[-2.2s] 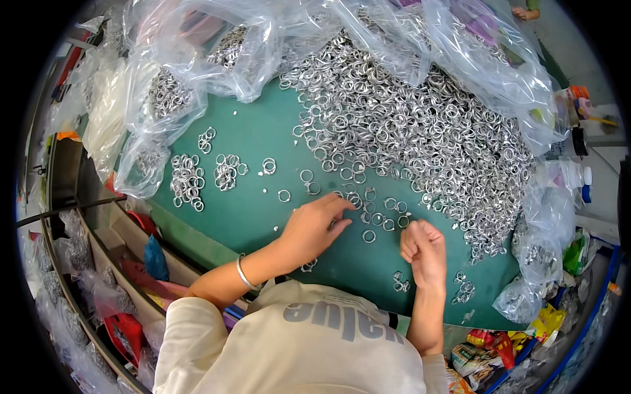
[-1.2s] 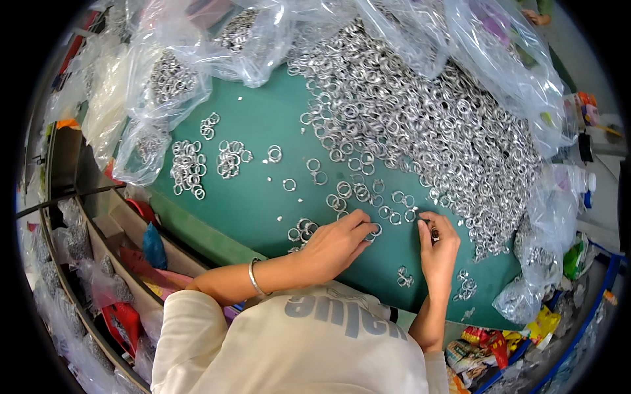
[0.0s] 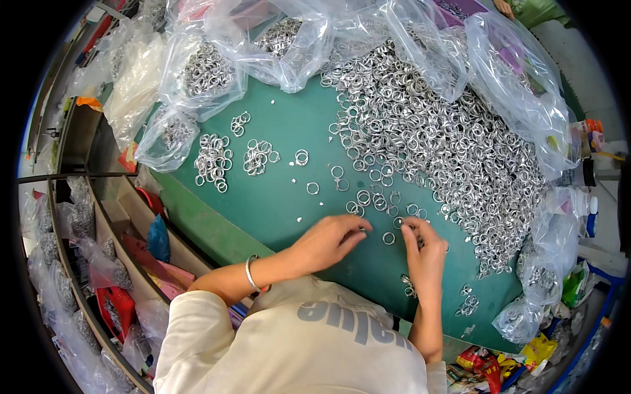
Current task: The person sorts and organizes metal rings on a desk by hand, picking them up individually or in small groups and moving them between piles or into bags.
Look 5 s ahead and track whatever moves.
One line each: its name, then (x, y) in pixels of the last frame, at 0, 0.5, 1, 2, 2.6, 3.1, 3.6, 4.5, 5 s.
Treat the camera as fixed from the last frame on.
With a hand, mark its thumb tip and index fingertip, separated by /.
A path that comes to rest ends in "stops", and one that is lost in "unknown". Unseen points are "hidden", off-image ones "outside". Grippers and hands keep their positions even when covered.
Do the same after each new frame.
handful of silver rings: (419, 241) (393, 240) (386, 243) (501, 260) (564, 143) hidden hidden hidden hidden
left hand: (360, 235)/(369, 226) (356, 222)/(374, 229) (381, 260)/(397, 220) (325, 192)/(333, 185) (327, 204)/(339, 193) outside outside unknown
right hand: (404, 231)/(405, 225) (380, 237)/(375, 230) (405, 220)/(388, 212) (513, 254)/(506, 238) (578, 156)/(568, 140) (584, 301)/(602, 257) unknown

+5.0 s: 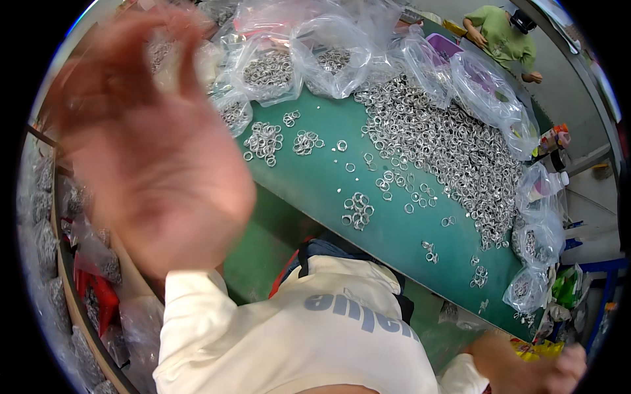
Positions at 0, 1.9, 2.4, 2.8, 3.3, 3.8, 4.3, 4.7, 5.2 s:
silver ring: (350, 167) (350, 167) (350, 167) (350, 167) (350, 167) (355, 176) (361, 184) (378, 199) (378, 191)
small bunch of silver rings: hidden hidden hidden hidden hidden hidden (412, 190) (386, 210) (411, 194)
left hand: (181, 128)/(177, 73) (292, 279)/(295, 278) (300, 279)/(303, 277) (322, 246)/(323, 244) (346, 184)/(348, 165) (354, 186)/(356, 170) (358, 193)/(361, 179) (374, 209)/(379, 194) (374, 200)/(380, 185)

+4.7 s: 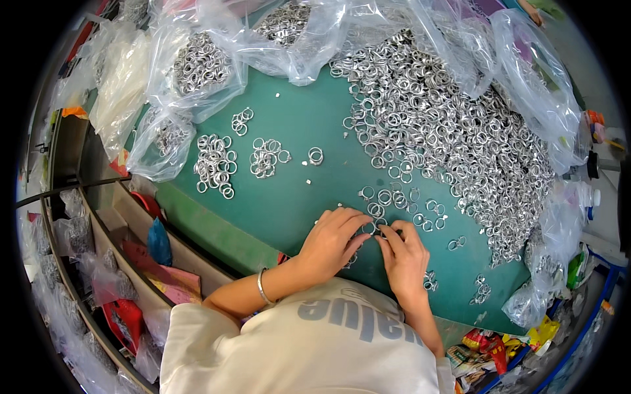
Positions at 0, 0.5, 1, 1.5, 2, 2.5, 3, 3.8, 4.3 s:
silver ring: (368, 228) (370, 216) (367, 215) (364, 204) hidden hidden hidden hidden hidden
small bunch of silver rings: (381, 230) (413, 212) (419, 212) (426, 212) (402, 177) (407, 234) (392, 239) hidden hidden
left hand: (364, 237)/(370, 220) (363, 225)/(371, 207) (361, 222)/(368, 205) (367, 215)/(372, 203) (390, 181)/(390, 174) (391, 247)/(392, 241) (380, 243)/(388, 228) (248, 131)/(262, 114) (250, 131)/(248, 103)
right hand: (381, 239)/(385, 230) (410, 220)/(415, 211) (405, 213)/(409, 204) (427, 211)/(424, 209) (405, 186)/(410, 181) (422, 222)/(414, 221) (407, 225)/(388, 223) (364, 253)/(358, 240) (374, 249)/(370, 235)

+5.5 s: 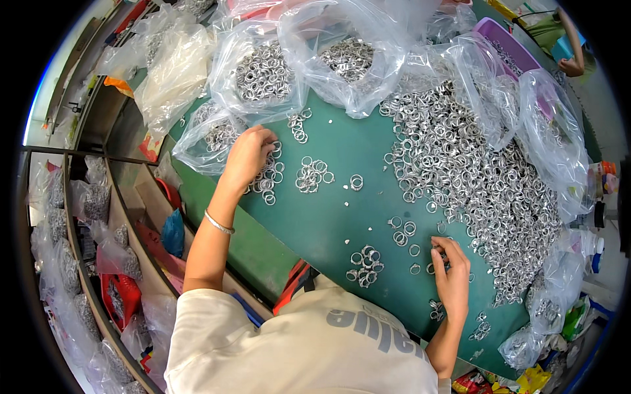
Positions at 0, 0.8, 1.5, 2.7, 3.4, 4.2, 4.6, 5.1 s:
stack of silver rings: hidden hidden (441, 229) (439, 245) (417, 229) (431, 254) (401, 274) (366, 255)
left hand: (273, 150)/(274, 139) (382, 190)/(393, 172) (403, 199)/(409, 193) (419, 217)/(415, 215) (395, 244)/(396, 233) (392, 248)/(396, 238) (399, 248)/(399, 266) (385, 232)/(387, 249)
right hand: (434, 253)/(435, 240) (408, 208)/(413, 200) (445, 230)/(447, 223) (432, 246)/(440, 245) (416, 239)/(419, 231) (423, 262)/(429, 257) (396, 283)/(404, 274) (398, 230)/(404, 221)

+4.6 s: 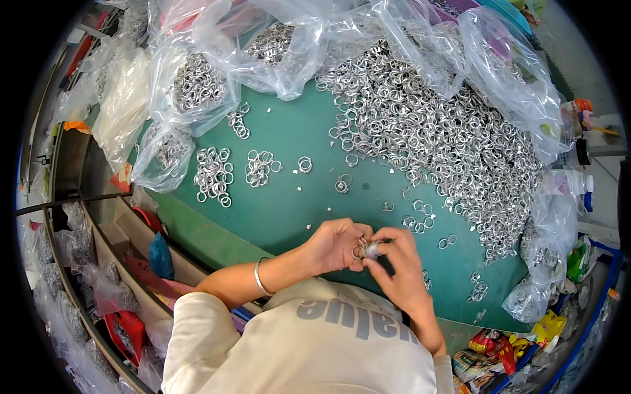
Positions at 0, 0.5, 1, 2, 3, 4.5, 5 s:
stack of silver rings: (372, 250) (331, 237) hidden hidden (311, 196) (316, 199) (233, 111)
left hand: (364, 223)/(368, 241) (345, 209)/(352, 227) (322, 198)/(330, 213) (345, 215)/(347, 203) (333, 197)/(328, 195) (319, 172)/(329, 173) (246, 100)/(252, 106)
right hand: (369, 260)/(375, 249) (360, 204)/(364, 193) (379, 230)/(382, 226) (359, 204)/(347, 200) (560, 221)/(561, 212) (418, 261)/(417, 255) (415, 257)/(414, 251)

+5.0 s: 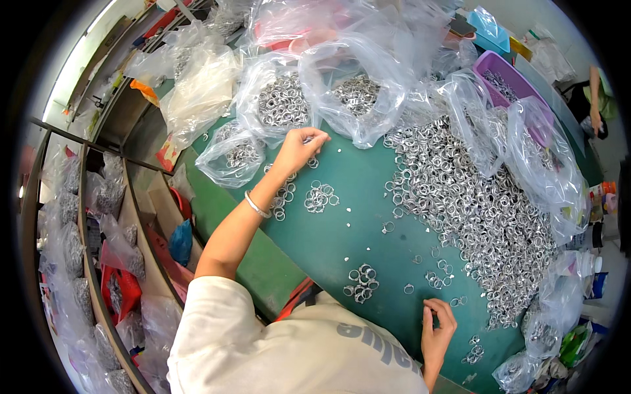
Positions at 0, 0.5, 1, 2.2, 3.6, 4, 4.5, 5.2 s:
thin silver ring: (408, 289) (408, 289) (408, 289) (408, 289) (411, 288) (415, 299) (427, 296) (423, 290)
silver ring with stud: (463, 300) (463, 300) (463, 300) (463, 300) (463, 300) (463, 300) (463, 300) (452, 281)
left hand: (323, 134)/(326, 141) (291, 173)/(286, 172) (295, 187)/(291, 180) (330, 202)/(336, 185) (404, 287)/(408, 283) (409, 299)/(414, 294) (419, 299)/(425, 293) (412, 293)/(423, 286)
right hand: (427, 309)/(428, 303) (422, 304)/(422, 298) (421, 304)/(420, 299) (411, 316)/(411, 312) (450, 306)/(460, 303) (446, 306)/(450, 307) (456, 308)/(461, 305) (436, 298)/(440, 295)

